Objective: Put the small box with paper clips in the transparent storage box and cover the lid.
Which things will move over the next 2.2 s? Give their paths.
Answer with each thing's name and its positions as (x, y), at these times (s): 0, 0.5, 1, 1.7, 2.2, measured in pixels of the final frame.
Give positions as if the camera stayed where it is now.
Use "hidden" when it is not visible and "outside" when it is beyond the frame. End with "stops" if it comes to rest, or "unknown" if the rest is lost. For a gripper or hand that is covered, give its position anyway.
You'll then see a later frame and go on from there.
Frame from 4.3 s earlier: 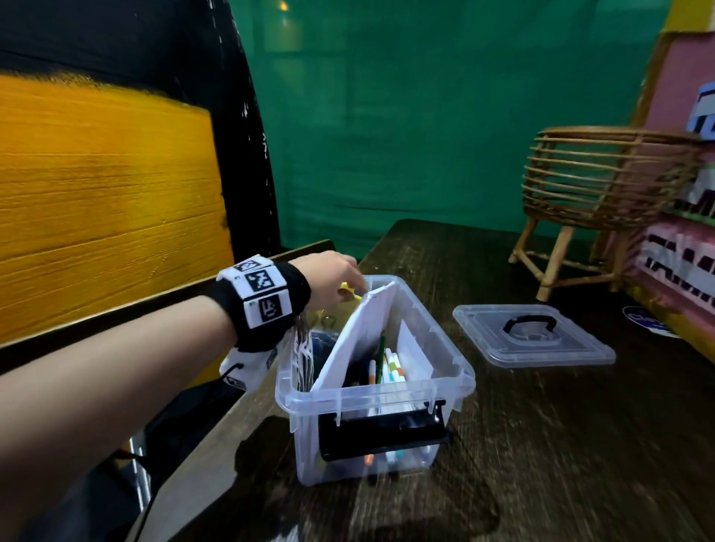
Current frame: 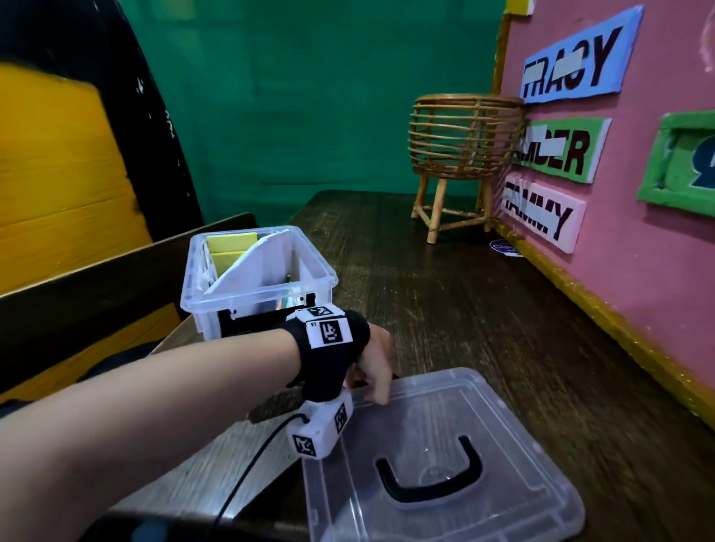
clear lid with black handle: hidden hidden hidden (256, 260) (279, 279)
transparent storage box with black latch: (259, 288) (259, 288) (259, 288) (249, 303) (275, 311)

